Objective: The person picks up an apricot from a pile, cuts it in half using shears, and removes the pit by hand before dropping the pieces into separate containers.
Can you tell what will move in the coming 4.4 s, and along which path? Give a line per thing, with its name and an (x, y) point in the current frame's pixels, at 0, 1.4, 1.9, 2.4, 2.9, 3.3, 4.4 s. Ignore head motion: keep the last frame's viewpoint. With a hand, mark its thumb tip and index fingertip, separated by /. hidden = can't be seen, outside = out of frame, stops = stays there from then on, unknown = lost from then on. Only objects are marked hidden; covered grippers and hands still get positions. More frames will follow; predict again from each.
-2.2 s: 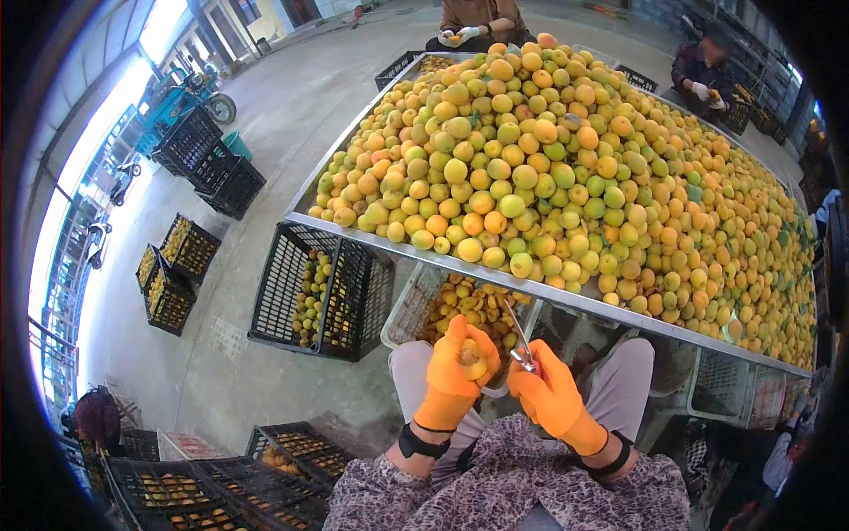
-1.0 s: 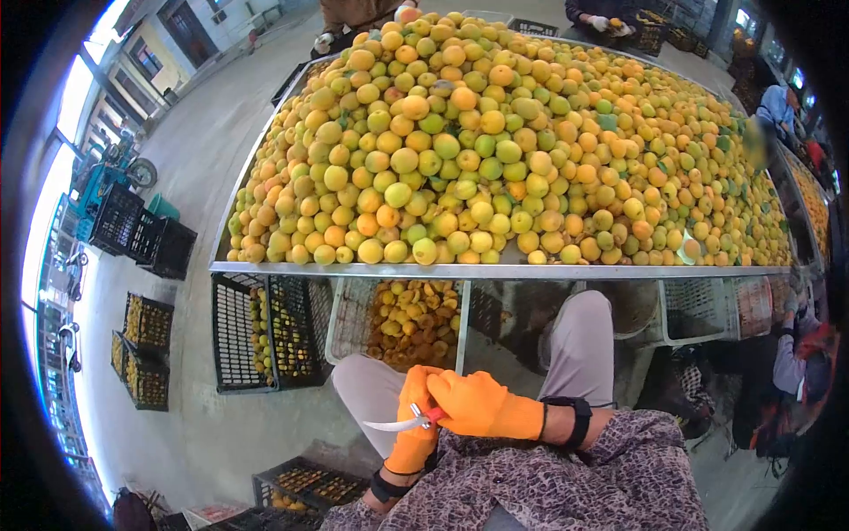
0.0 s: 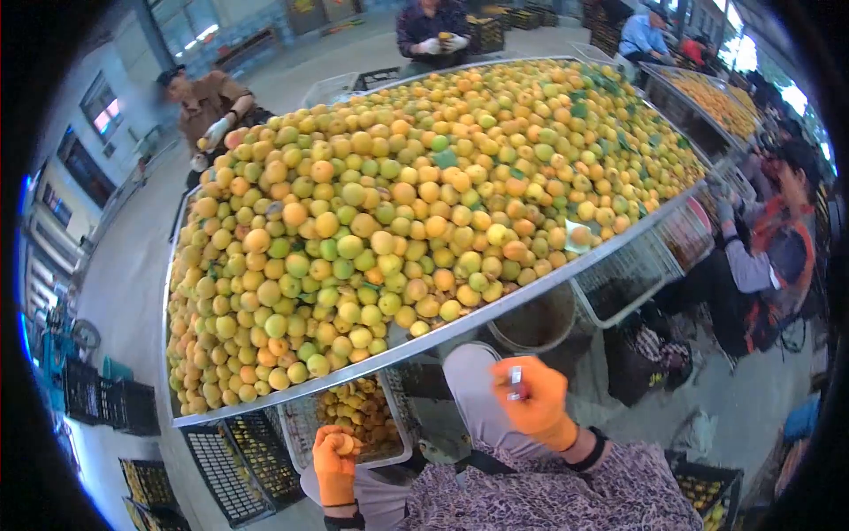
red-handled curved knife: (516, 382) hidden hidden hidden (527, 343) (452, 387) (350, 485)
orange-yellow apricot: hidden hidden hidden hidden (427, 282) (382, 397) (341, 489)
left hand: (339, 440)/(336, 430) (453, 173)/(448, 164) unknown
right hand: (497, 389)/(499, 371) (589, 330)/(586, 325) unknown

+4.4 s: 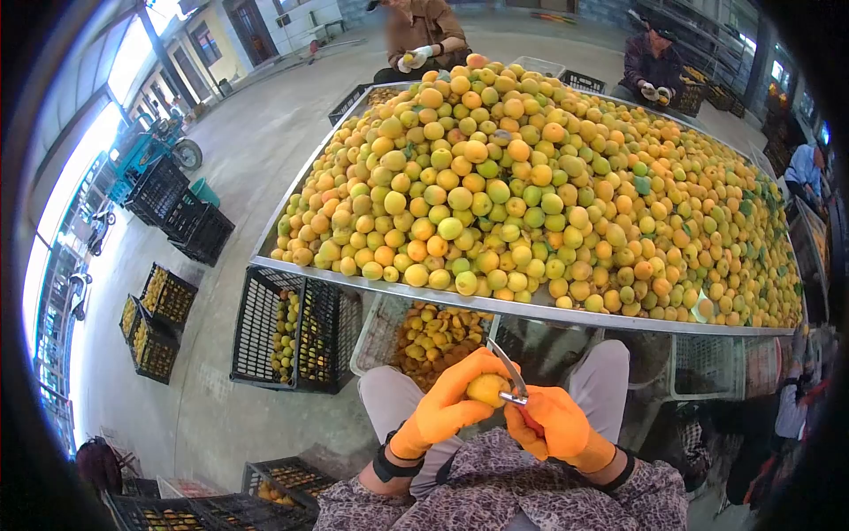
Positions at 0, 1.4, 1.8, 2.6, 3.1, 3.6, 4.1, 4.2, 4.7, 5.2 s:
red-handled curved knife: (515, 386) (580, 357) (562, 386) (565, 391) (584, 420) (573, 433) (574, 430) (572, 430) (569, 437) (558, 422)
orange-yellow apricot: (488, 390) (510, 331) (533, 345) (556, 371) (575, 405) (558, 418) (567, 415) (564, 416) (562, 414) (537, 406)
left hand: (487, 412)/(512, 375) (494, 327)/(516, 311) (499, 331)/(547, 327) (538, 361)/(574, 357) (582, 434)/(598, 379) (573, 452)/(585, 403) (576, 444)/(591, 397) (573, 446)/(585, 394) (568, 453)/(580, 397) (549, 429)/(556, 388)
right hand: (529, 395)/(517, 428) (601, 377)/(589, 398) (577, 393)/(556, 426) (575, 404)/(543, 400) (585, 427)/(559, 418) (570, 434)/(560, 436) (571, 429)/(548, 418) (567, 434)/(545, 421) (564, 436)/(553, 436) (562, 432)/(552, 431)

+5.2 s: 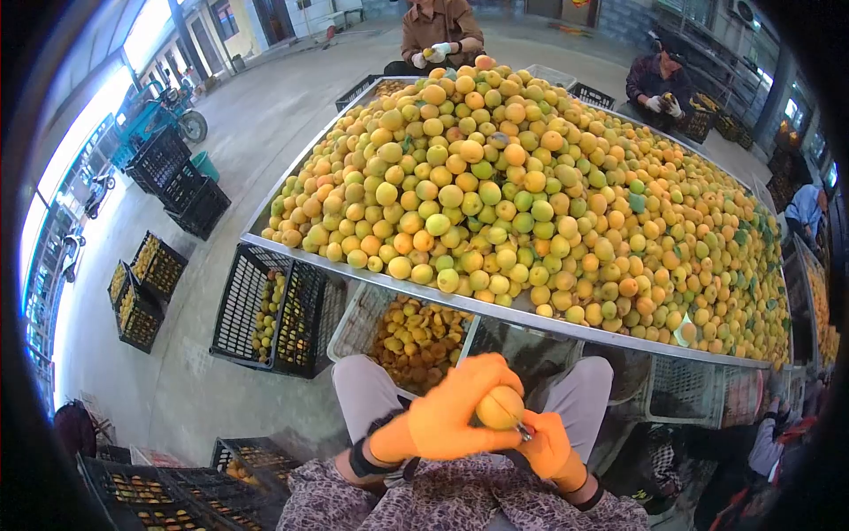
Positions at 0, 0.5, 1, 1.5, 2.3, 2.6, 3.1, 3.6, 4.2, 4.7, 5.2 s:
red-handled curved knife: (521, 427) (520, 381) (489, 394) (521, 357) (470, 358) (489, 356) (513, 374) (558, 379) (537, 374) (519, 383) (479, 339)
orange-yellow apricot: (499, 408) (495, 382) (480, 392) (490, 377) (444, 378) (458, 376) (503, 384) (539, 377) (513, 394) (498, 397) (438, 348)
apricot half: hidden hidden hidden (432, 372) (398, 362) (430, 392) (483, 400) hidden hidden hidden hidden
left hand: (509, 433)/(519, 392) (485, 366)/(502, 350) (494, 384)/(503, 365) (417, 341)/(447, 358) (372, 333)/(410, 347) (418, 351)/(440, 358) (488, 367)/(497, 371) (470, 362)/(473, 341) (517, 405)/(521, 378) (488, 388)/(500, 372) (451, 409)/(459, 407)
right hand: (523, 438)/(515, 436) (493, 406)/(505, 362) (476, 405)/(482, 365) (507, 368)/(475, 362) (454, 381)/(434, 364) (465, 389)/(457, 359) (495, 384)/(504, 365) (563, 366)/(532, 359) (531, 392)/(504, 391) (500, 398)/(492, 385) (458, 355)/(470, 330)

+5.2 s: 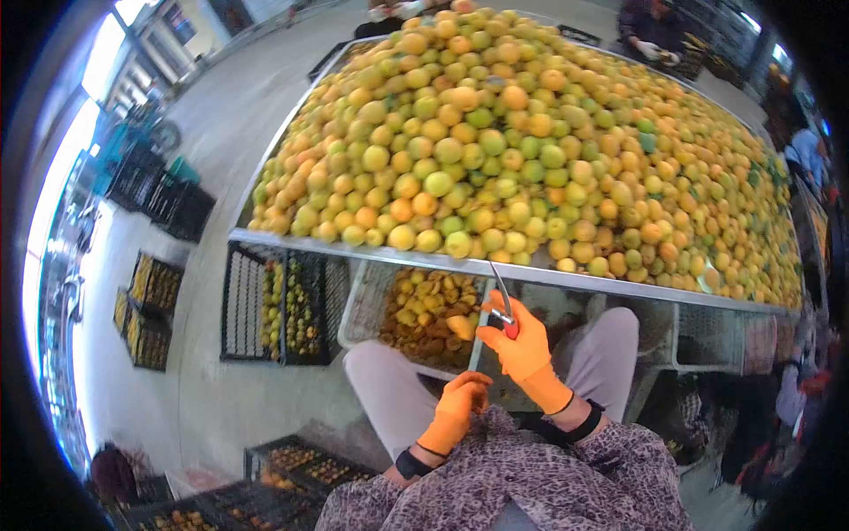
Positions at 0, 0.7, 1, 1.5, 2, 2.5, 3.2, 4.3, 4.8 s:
red-handled curved knife: (505, 311) (621, 355) (659, 343) (684, 349) (687, 312) (645, 361) (569, 375) (566, 354) (600, 351)
yellow-green apricot: hidden hidden hidden (666, 209) (661, 265) (586, 351) (548, 373) hidden hidden
left hand: (481, 387)/(489, 383) (564, 333)/(564, 325) (650, 259)/(652, 244) (663, 235)/(676, 217) (652, 254)/(659, 247) (602, 372)/(602, 331) (551, 385)/(558, 352) (577, 363)/(577, 353) unknown
right hand: (484, 333)/(493, 301) (603, 365)/(596, 358) (664, 345)/(649, 346) (691, 349)/(673, 353) (695, 319)/(676, 336) (662, 361)/(633, 386) (578, 385)/(562, 394) (572, 369)/(563, 365) unknown

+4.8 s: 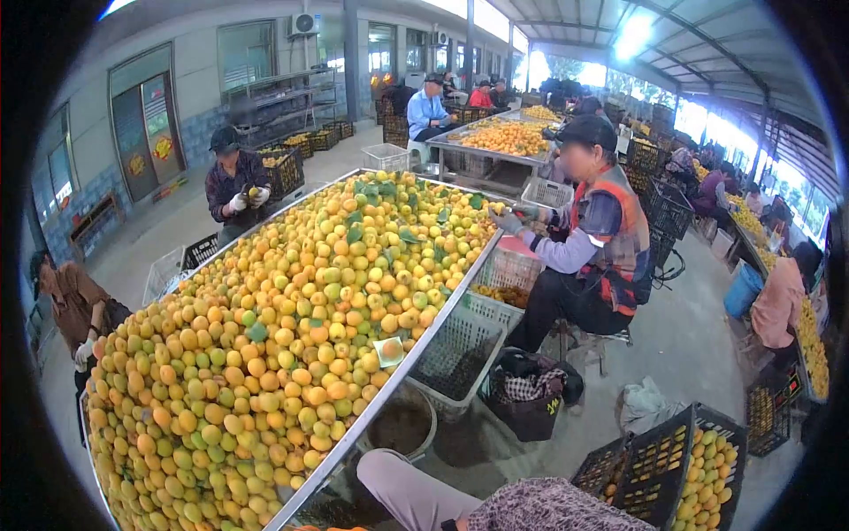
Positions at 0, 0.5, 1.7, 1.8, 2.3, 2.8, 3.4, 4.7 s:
red-handled curved knife: outside (330, 524) outside outside outside outside outside outside

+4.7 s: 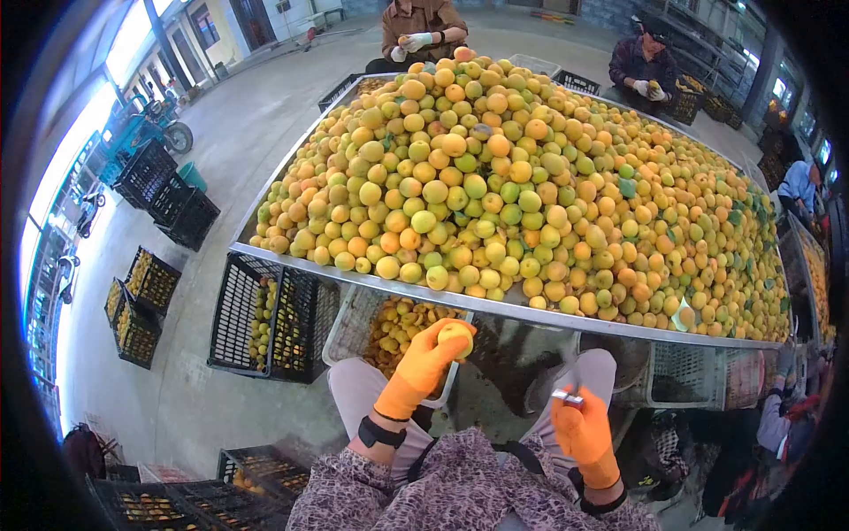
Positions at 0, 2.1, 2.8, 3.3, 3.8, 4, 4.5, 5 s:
red-handled curved knife: (570, 393) hidden hidden hidden hidden hidden (598, 375) (587, 369)

